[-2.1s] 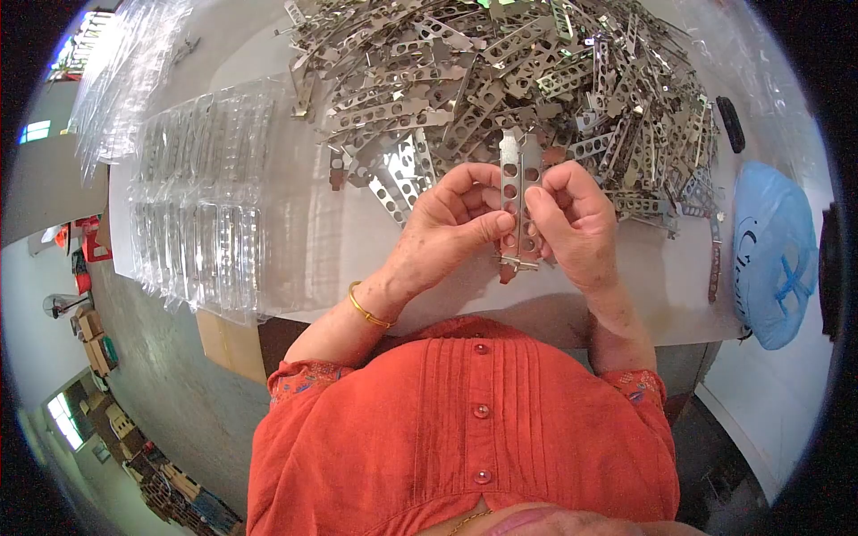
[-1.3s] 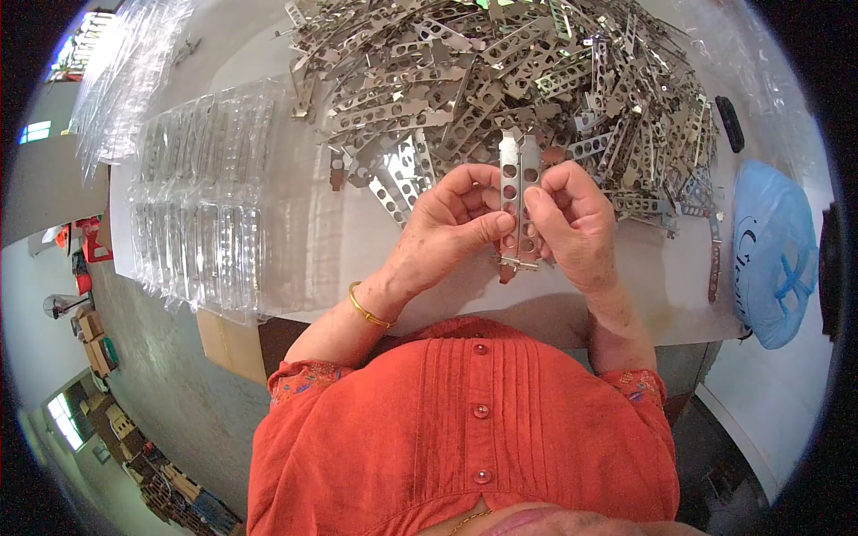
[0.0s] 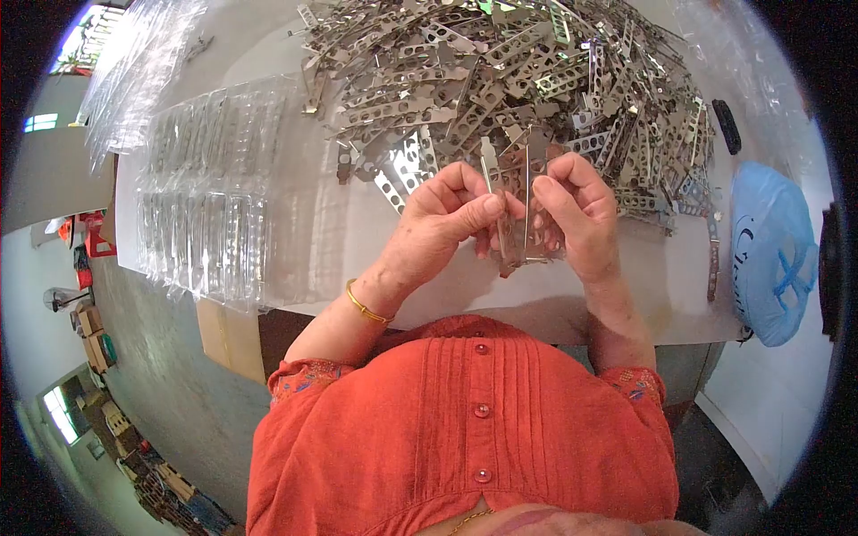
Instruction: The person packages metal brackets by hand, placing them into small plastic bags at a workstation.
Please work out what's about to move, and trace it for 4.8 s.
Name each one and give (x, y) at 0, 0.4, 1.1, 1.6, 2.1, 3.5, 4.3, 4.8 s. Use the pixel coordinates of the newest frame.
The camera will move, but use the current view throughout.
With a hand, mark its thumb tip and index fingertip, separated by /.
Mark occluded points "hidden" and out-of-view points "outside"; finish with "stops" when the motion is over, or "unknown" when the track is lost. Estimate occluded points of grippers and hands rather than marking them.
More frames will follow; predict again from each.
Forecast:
pair of perforated metal brackets: (517, 201) (514, 195) (507, 208) (508, 212) (507, 212) (512, 211) (506, 209) (509, 175)
left hand: (493, 197)/(486, 196) (501, 201)/(483, 186) (503, 201)/(499, 174) (502, 207)/(502, 192) (506, 214)/(506, 203) (507, 208)/(510, 213) (506, 235)/(509, 210) (477, 228)/(482, 217)
right hand: (545, 178)/(548, 190) (543, 175)/(544, 185) (518, 191)/(521, 199) (519, 202)/(516, 209) (521, 201)/(531, 156) (526, 201)/(514, 183) (518, 202)/(501, 195) (581, 179)/(576, 164)

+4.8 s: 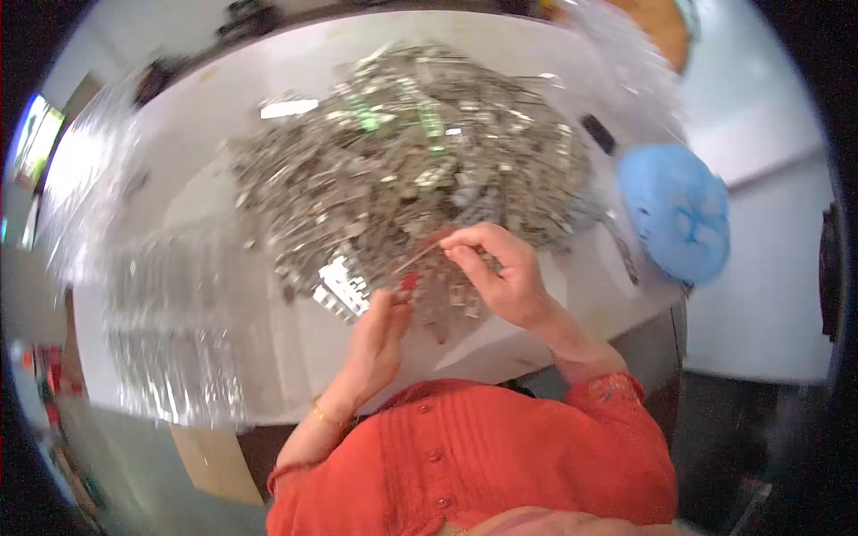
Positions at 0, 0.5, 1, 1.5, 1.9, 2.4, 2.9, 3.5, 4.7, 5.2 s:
pair of perforated metal brackets: (416, 263) (422, 259) (423, 261) (418, 262) (413, 262) (419, 261) (421, 274) (380, 330) (332, 326) (336, 323)
small clear plastic bag: hidden hidden hidden hidden hidden hidden (626, 195) (430, 263) (387, 302) (392, 308)
left hand: (406, 311)/(407, 301) (403, 310)/(407, 317) (404, 316)/(408, 323) (398, 314)/(405, 323) (391, 317)/(401, 329) (395, 316)/(405, 326) (412, 332)/(419, 339) (383, 326)/(401, 315) (336, 337)/(346, 334) (334, 335)/(342, 328)
right hand: (467, 247)/(460, 238) (677, 200)/(674, 196) (652, 207)/(657, 214) (661, 207)/(663, 214) (652, 205)/(657, 200) (694, 211)/(699, 215) (629, 223)/(623, 222) (462, 247)/(453, 245) (434, 268)/(441, 265) (451, 253)/(448, 256)

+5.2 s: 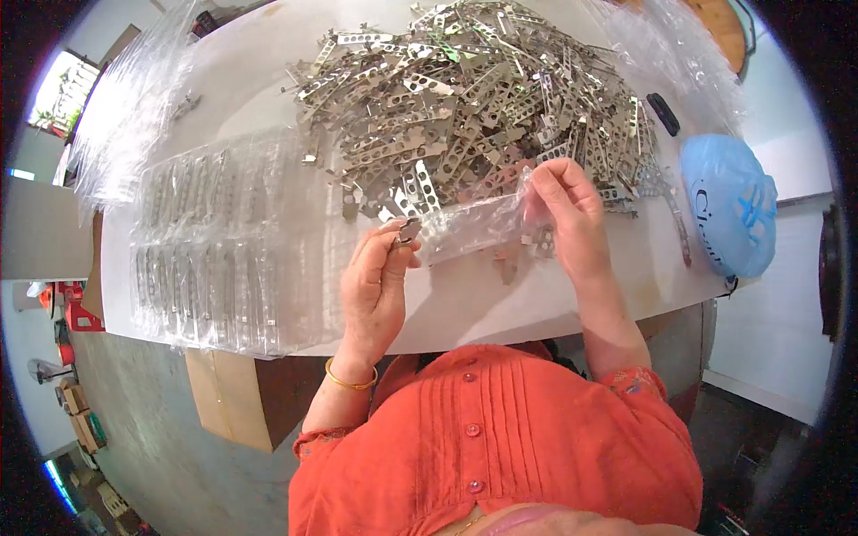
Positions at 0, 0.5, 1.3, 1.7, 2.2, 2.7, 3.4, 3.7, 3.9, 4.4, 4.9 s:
pair of perforated metal brackets: (408, 234) (402, 230) (404, 236) (418, 244) (435, 259) (450, 265) (467, 255) (466, 256) (455, 252) (451, 244) (453, 241)
small clear plastic bag: (473, 224) (483, 201) (492, 195) (500, 191) (509, 184) (475, 192) (484, 184) (478, 205) (453, 207) stops
left hand: (404, 248)/(412, 242) (405, 246)/(413, 227) (412, 254)/(425, 241) (423, 260)/(441, 258) (429, 275)/(445, 279) (448, 280)/(443, 250) (443, 286)/(438, 240) (443, 285)/(446, 241) (439, 276)/(442, 256) (441, 276)/(438, 237) (438, 274)/(436, 246)
right hand: (541, 175)/(536, 180) (569, 167)/(561, 175) (562, 180)/(554, 186) (546, 184)/(536, 190) (572, 164)/(561, 170) (507, 204)/(502, 212) (462, 256)/(463, 252) (453, 290)/(449, 279) (461, 264)/(457, 251) (451, 280)/(451, 266) (467, 248)/(464, 235)

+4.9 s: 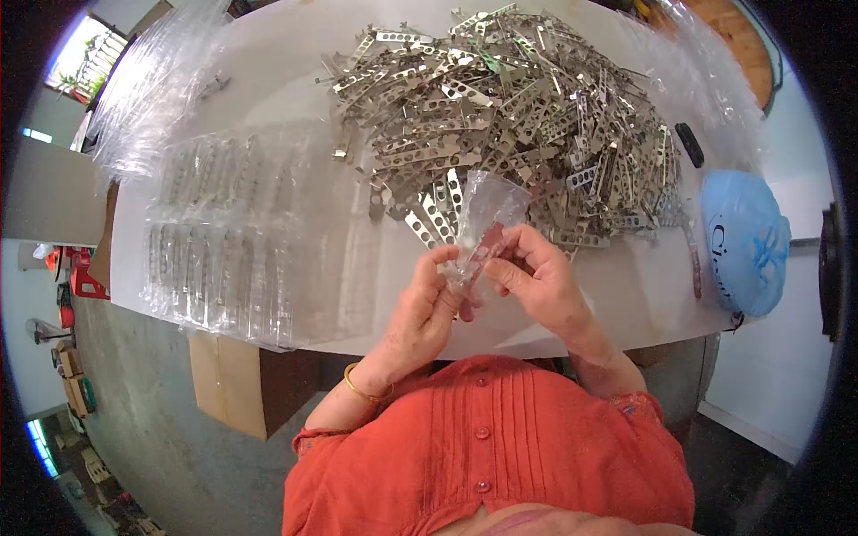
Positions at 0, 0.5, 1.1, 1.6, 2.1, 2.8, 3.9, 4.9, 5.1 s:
pair of perforated metal brackets: (480, 255) (477, 266) (486, 267) (489, 272) (496, 276) (501, 258) (507, 241) (506, 245) (491, 263)
small clear plastic bag: (484, 225) (482, 253) (482, 259) (484, 265) (494, 271) (499, 255) (500, 246) (504, 244) (494, 253)
left hand: (462, 286)/(463, 258) (462, 296)/(463, 253) (464, 297)/(473, 281) (465, 299)/(473, 282) (465, 293)/(464, 286) (445, 282)/(443, 278) (411, 263)/(412, 256) (405, 270)/(402, 255) (463, 276)/(456, 244)
right hand: (494, 263)/(491, 250) (483, 290)/(477, 277) (503, 265)/(492, 256) (494, 278)/(493, 276) (506, 269)/(504, 271) (531, 241)/(523, 247) (541, 238)/(534, 236) (537, 244)/(534, 237) (514, 261)/(513, 249)

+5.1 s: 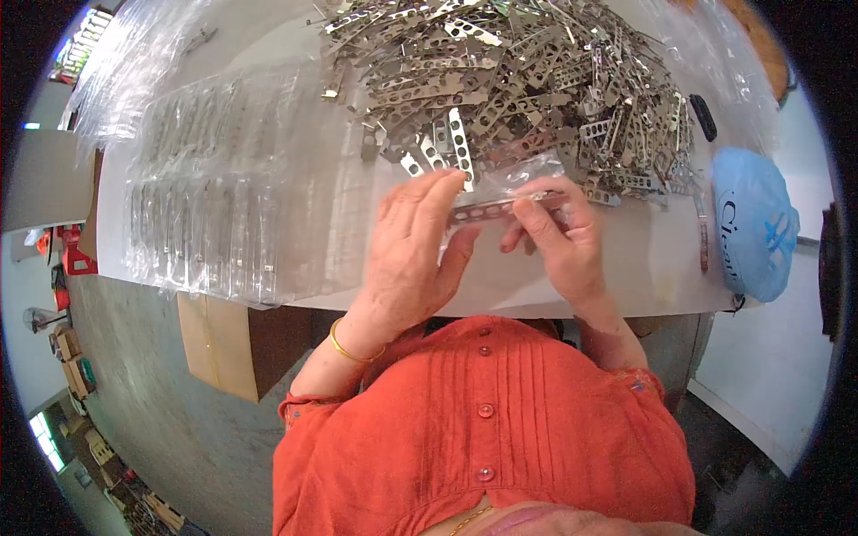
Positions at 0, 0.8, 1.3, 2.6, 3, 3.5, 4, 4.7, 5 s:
pair of perforated metal brackets: (499, 209) (487, 198) (500, 226) (506, 220) (498, 235) (423, 227) (199, 201) (230, 212) (228, 216)
small clear plastic bag: (503, 197) (489, 190) (506, 218) (504, 217) (503, 232) (432, 225) (200, 203) (230, 213) (229, 217)
left hand: (466, 222)/(460, 184) (463, 226)/(465, 223) (466, 253)/(467, 244) (451, 254)/(447, 243) (459, 260)/(459, 235) (396, 264)/(403, 241) (197, 231)/(194, 229) (226, 241)/(222, 241) (231, 238)/(225, 243)
right hand: (525, 207)/(524, 195) (511, 209)/(491, 192) (513, 229)/(508, 216) (533, 224)/(532, 215) (502, 242)/(503, 234) (482, 251)/(480, 209) (508, 229)/(500, 194) (500, 225)/(492, 194) (502, 228)/(491, 196)

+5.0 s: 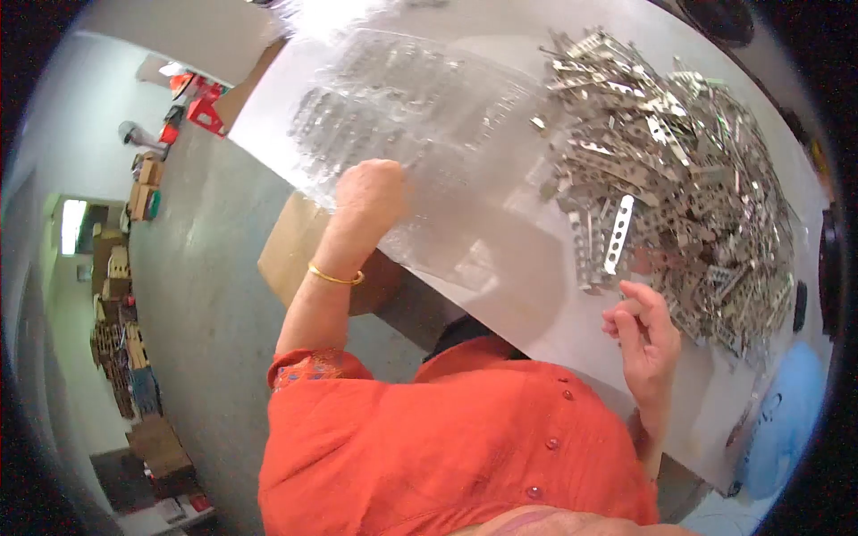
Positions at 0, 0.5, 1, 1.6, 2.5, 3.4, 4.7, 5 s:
perforated metal bracket: hidden hidden hidden hidden hidden (680, 135) (636, 268) (630, 265)
left hand: (397, 186)/(387, 186) (532, 284)/(531, 277) (559, 283)/(550, 277) (665, 187)/(660, 183) (685, 119)/(679, 104) (684, 110)/(676, 104) (610, 251)/(618, 245) (589, 243)/(601, 251)
right hand: (623, 313)/(630, 285) (605, 338)/(605, 327) (596, 344)/(597, 333) (600, 355)/(602, 337) (615, 356)/(609, 337) (612, 352)/(608, 335) (659, 303)/(675, 274) (658, 297)/(667, 275)

